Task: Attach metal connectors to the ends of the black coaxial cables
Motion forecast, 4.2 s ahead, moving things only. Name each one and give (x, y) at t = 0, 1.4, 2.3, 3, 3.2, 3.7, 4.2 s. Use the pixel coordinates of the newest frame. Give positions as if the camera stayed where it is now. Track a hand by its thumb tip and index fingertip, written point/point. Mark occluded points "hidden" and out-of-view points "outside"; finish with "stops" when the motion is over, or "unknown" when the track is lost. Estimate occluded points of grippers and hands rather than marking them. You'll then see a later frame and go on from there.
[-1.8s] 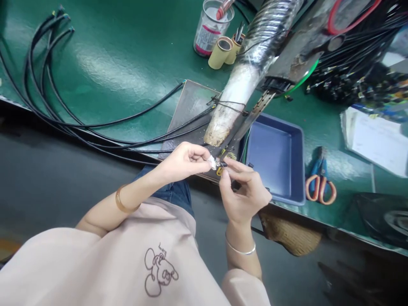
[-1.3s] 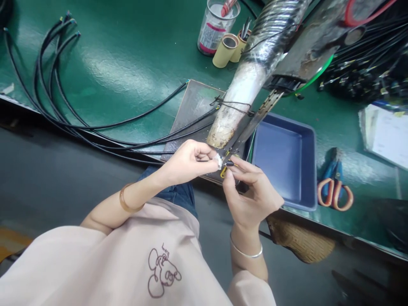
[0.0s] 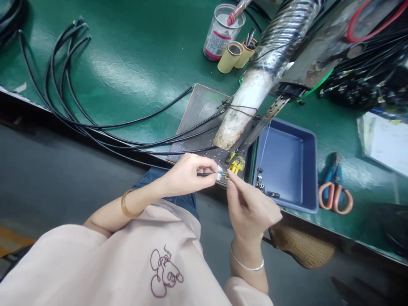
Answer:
small metal connector: (224, 174) (226, 174) (229, 169) (227, 174) (228, 167) stops
thin silver solder wire: (264, 147) (267, 150) (262, 148) (266, 142) (265, 139) (262, 140) (262, 141)
left hand: (216, 178)/(217, 181) (224, 183)/(215, 179) (222, 173)/(214, 176) (221, 177)/(216, 179) (223, 171)/(215, 174) stops
right hand: (228, 181)/(226, 173) (265, 191)/(285, 183) (227, 175)/(228, 181) (228, 178)/(231, 184) (228, 175)/(228, 185) (230, 173)/(230, 180) (228, 177)/(228, 186)

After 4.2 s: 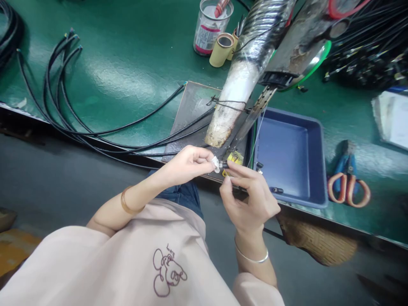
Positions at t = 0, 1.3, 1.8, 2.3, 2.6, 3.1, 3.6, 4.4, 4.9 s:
black coaxial cable: (103, 153) (99, 155) (99, 155) (102, 154) (102, 153) (104, 154) (106, 153) (106, 156) (92, 150)
small metal connector: (224, 165) (223, 174) (225, 174) (225, 165) (227, 163) (227, 163) (226, 165) (227, 164) (222, 174)
thin silver solder wire: (257, 136) (254, 145) (253, 152) (253, 140) (254, 139) (253, 139) (249, 140) (247, 142) (260, 140)
left hand: (220, 167)/(211, 173) (213, 174)/(215, 182) (217, 180)/(211, 183) (218, 171)/(214, 173) (216, 166)/(215, 173) (215, 164)/(216, 171) (213, 166)/(216, 172) (216, 164)/(220, 169) (213, 180)/(208, 184)
right hand: (225, 175)/(225, 184) (223, 176)/(222, 183) (256, 183)/(264, 180) (224, 172)/(225, 176) (224, 170)/(227, 175) (225, 169)/(227, 176) (223, 171)/(225, 180) (224, 166)/(227, 173) (229, 177)/(228, 183)

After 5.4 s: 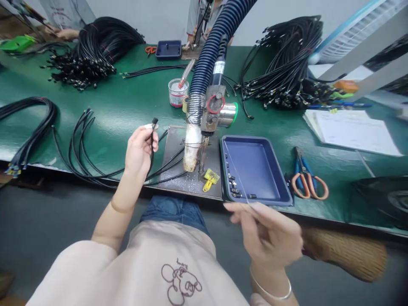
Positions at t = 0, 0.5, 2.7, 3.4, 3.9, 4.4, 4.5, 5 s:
black coaxial cable: hidden hidden (98, 188) (113, 183) (112, 183) (108, 182) stops
small metal connector: (155, 122) (166, 134) hidden hidden hidden hidden hidden hidden
small metal connector: hidden hidden (235, 182) (218, 190) (202, 189) stops
thin silver solder wire: (236, 170) (229, 161) (239, 154) (219, 164) (216, 162) (216, 163) (216, 164) (211, 166)
left hand: (153, 129)/(154, 130) (167, 146)/(170, 144) (174, 175)/(172, 183) (197, 196)/(201, 195) (197, 194)/(192, 206) (198, 197)/(199, 202) (199, 199)/(200, 201) (199, 194)/(191, 206)
right hand: (239, 207)/(239, 205) (229, 196)/(227, 202) (232, 176)/(241, 183) (220, 194)/(221, 199) (203, 193)/(201, 194) (203, 196)/(200, 198) (204, 197)/(200, 201) (201, 196)/(198, 197)

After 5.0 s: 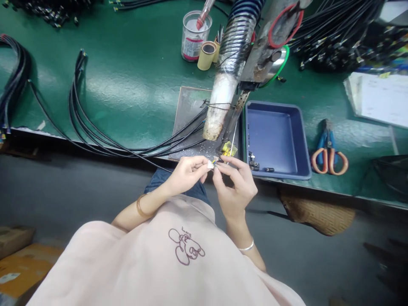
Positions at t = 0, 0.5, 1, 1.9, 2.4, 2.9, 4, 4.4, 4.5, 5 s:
small metal connector: (218, 162) (227, 162) (227, 165) (228, 165) (233, 160) (224, 157) (225, 152) (225, 157) (226, 159) (222, 157)
thin silver solder wire: (235, 134) (246, 134) (247, 136) (247, 135) (247, 134) (247, 130) (248, 126) (246, 127) (246, 127) (244, 131)
left hand: (217, 165)/(205, 177) (220, 169)/(210, 175) (222, 171)/(209, 182) (219, 170)/(211, 176) (214, 167)/(210, 169) (215, 160)/(211, 166) (218, 156)/(214, 162) (216, 162)/(215, 166) (216, 163)/(215, 167) (214, 164)/(214, 167)
right hand: (217, 168)/(214, 168) (227, 166)/(228, 169) (227, 167)/(228, 171) (232, 167)/(232, 170) (237, 164)/(238, 168) (223, 162)/(224, 168) (224, 161)/(226, 167) (224, 163)/(224, 167) (225, 162)/(226, 167) (223, 161)/(222, 166)

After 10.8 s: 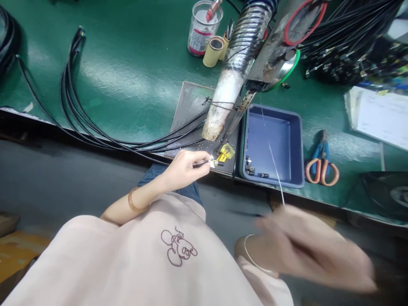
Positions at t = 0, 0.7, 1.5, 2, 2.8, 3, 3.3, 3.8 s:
small metal connector: (220, 164) (220, 153) (217, 156) (222, 162) (219, 161) (219, 158) (219, 156) (221, 152)
left hand: (208, 165)/(206, 172) (213, 154)/(208, 162) (210, 159)/(207, 164) (210, 165)/(211, 166) (208, 165)/(211, 170) (208, 164)/(212, 167) (212, 161)/(211, 165) (213, 158)/(213, 161)

